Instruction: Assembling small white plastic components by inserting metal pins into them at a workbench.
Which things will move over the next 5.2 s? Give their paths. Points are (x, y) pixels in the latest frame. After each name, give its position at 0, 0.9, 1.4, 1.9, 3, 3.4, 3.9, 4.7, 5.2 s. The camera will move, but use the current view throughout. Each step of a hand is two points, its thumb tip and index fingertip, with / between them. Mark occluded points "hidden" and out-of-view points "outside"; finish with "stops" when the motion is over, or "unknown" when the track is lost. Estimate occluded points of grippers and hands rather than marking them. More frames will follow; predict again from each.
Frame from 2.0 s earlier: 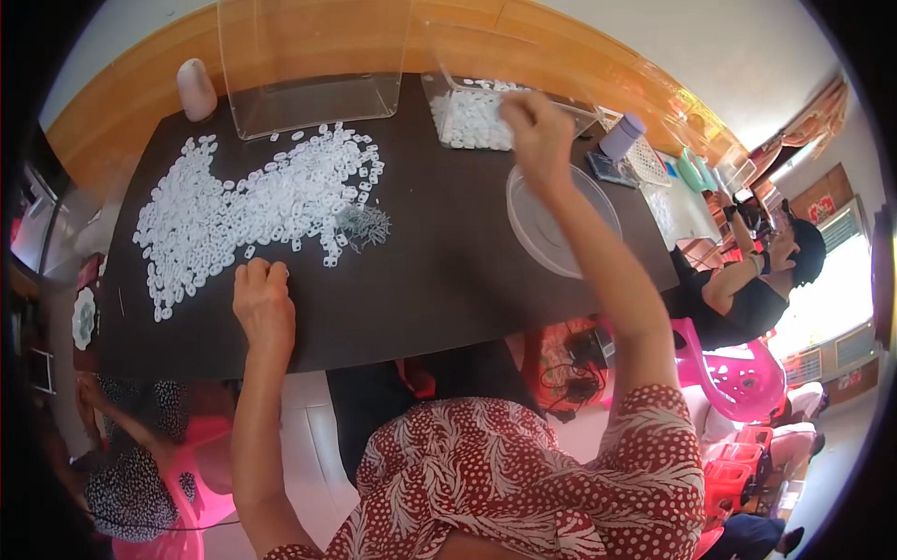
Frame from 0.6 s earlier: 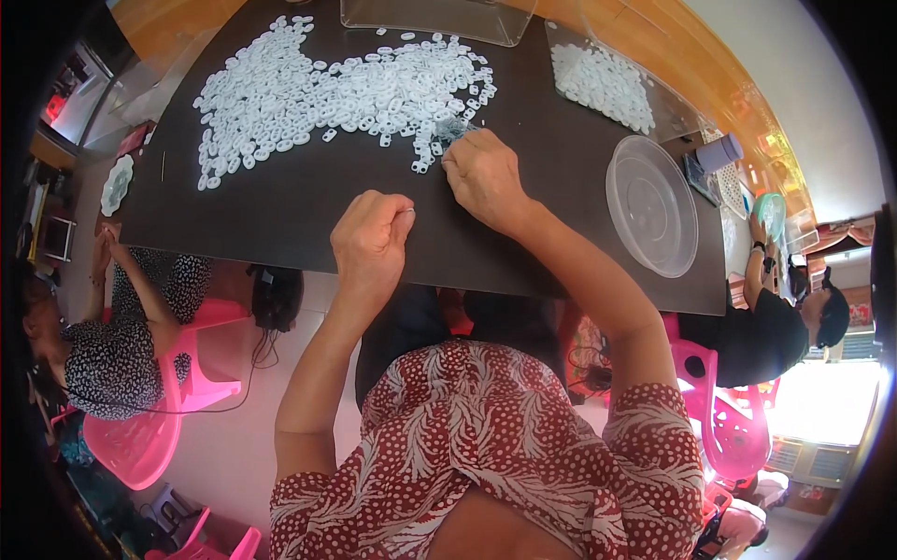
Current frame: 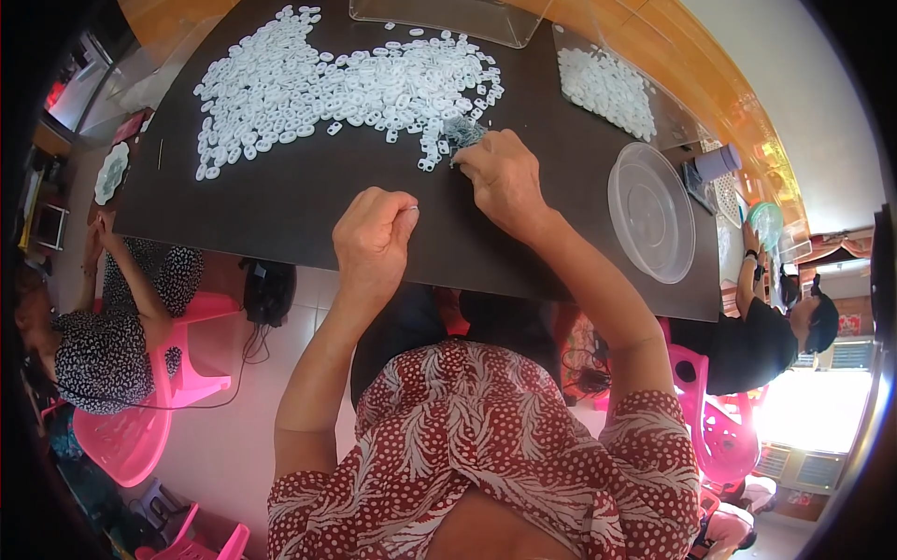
white plastic two-hole insert: hidden hidden hidden hidden (424, 186) (434, 212) (431, 221) (426, 224) (420, 222)
small gray metal pin: hidden hidden hidden hidden (464, 175) (445, 214) (440, 223) (434, 221) hidden
left hand: (412, 213)/(409, 207) (411, 213)/(409, 207) (410, 214)/(408, 208) (410, 212)/(408, 207) (428, 191)/(427, 179) (437, 214)/(438, 208) (434, 221)/(437, 216) (427, 225)/(427, 216) (422, 226)/(422, 218)
right hand: (470, 164)/(465, 161) (470, 166)/(461, 162) (474, 169)/(468, 162) (470, 169)/(470, 167) (472, 181)/(473, 166) (456, 214)/(453, 203) (452, 226)/(451, 216) (445, 218)/(444, 214) (435, 221)/(436, 220)

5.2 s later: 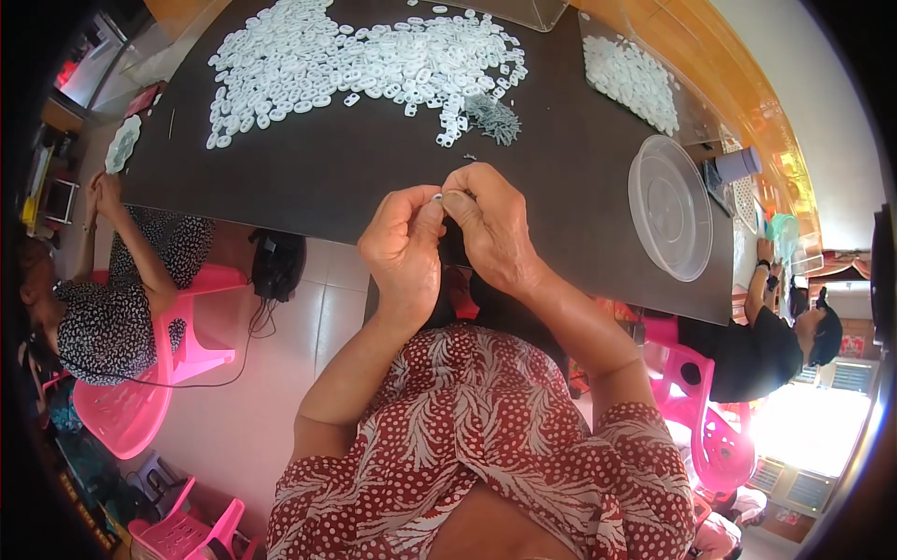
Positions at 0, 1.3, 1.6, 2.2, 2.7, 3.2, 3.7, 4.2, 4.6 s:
white plastic two-hole insert: (436, 197) (401, 173) (405, 173) (425, 191) (430, 201) (430, 204) (425, 207) (427, 208) (434, 212)
small gray metal pin: hidden (413, 171) (416, 170) (435, 193) (439, 197) (437, 201) hidden hidden hidden
white oval plastic shell: hidden (409, 112) (436, 155) (441, 182) (443, 182) (440, 188) (433, 197) stops
left hand: (437, 202)/(438, 194) (404, 178)/(403, 169) (405, 177)/(406, 161) (423, 194)/(426, 178) (431, 203)/(430, 192) (430, 206)/(429, 195) (429, 210)/(423, 185) (433, 212)/(427, 185) (426, 207)/(428, 184)
right hand: (451, 197)/(453, 197) (418, 113)/(409, 103) (446, 164)/(439, 140) (454, 182)/(449, 172) (459, 182)/(457, 171) (452, 192)/(454, 178) (448, 202)/(447, 192) (449, 201)/(447, 195) (441, 215)/(443, 199)

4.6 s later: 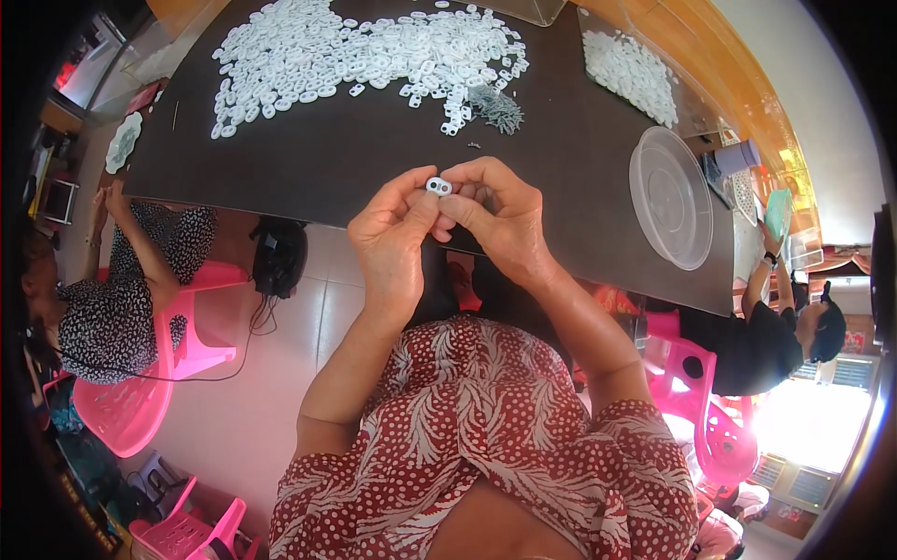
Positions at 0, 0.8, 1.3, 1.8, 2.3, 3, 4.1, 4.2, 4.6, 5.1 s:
white plastic two-hole insert: (439, 197) (452, 205) (451, 210) (449, 213) (448, 226) hidden hidden hidden hidden hidden
white oval plastic shell: (439, 186) (452, 194) (452, 203) (449, 206) (448, 219) (548, 145) hidden hidden hidden hidden
left hand: (431, 192)/(433, 171) (440, 199)/(447, 180) (437, 206)/(444, 191) (435, 208)/(441, 192) (433, 221)/(441, 209) (436, 140)/(436, 123) (415, 142)/(415, 134) (416, 143)/(415, 137) (429, 150)/(433, 134) (453, 158)/(459, 150)
right hand: (446, 201)/(448, 185) (457, 214)/(462, 188) (456, 219)/(465, 198) (452, 224)/(460, 198) (438, 228)/(459, 206) (556, 152)/(561, 141) (489, 147)/(492, 139) (480, 150)/(483, 142) (474, 149)/(477, 152) (475, 155)/(472, 153)

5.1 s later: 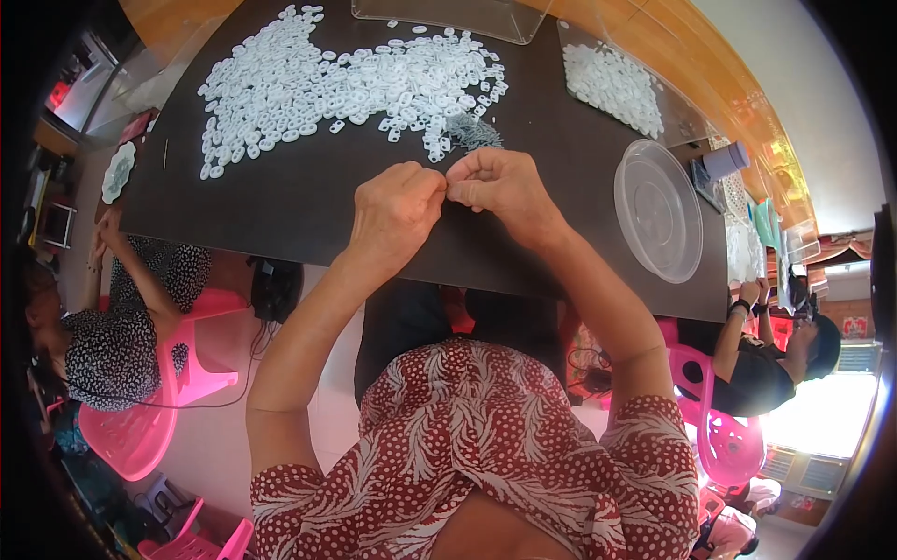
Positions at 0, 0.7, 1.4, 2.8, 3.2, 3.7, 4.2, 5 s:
small gray metal pin: (456, 174) (475, 169) (457, 190) (425, 226) (418, 216) (408, 202) stops
white plastic two-hole insert: hidden hidden (422, 191) (420, 226) (418, 222) (400, 204) stops
left hand: (434, 192)/(440, 184) (441, 150)/(439, 146) (419, 192)/(424, 183) (422, 226)/(424, 223) (418, 223)/(422, 220) (397, 205)/(402, 200) (390, 203)/(394, 198) (396, 211)/(398, 202)
right hand: (456, 187)/(453, 184) (482, 174)/(481, 161) (462, 194)/(463, 179) (435, 228)/(435, 217) (433, 224)/(435, 221) (443, 195)/(445, 190) (514, 189)/(519, 190) (457, 143)/(458, 144)

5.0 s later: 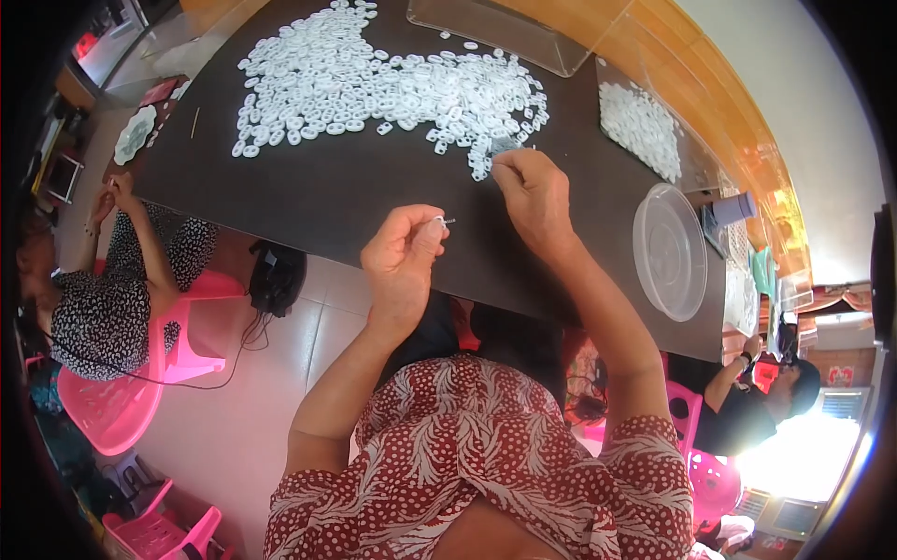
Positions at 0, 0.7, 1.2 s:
right hand: (499, 165)/(499, 166) (425, 125)/(414, 120) (420, 136)/(418, 130)

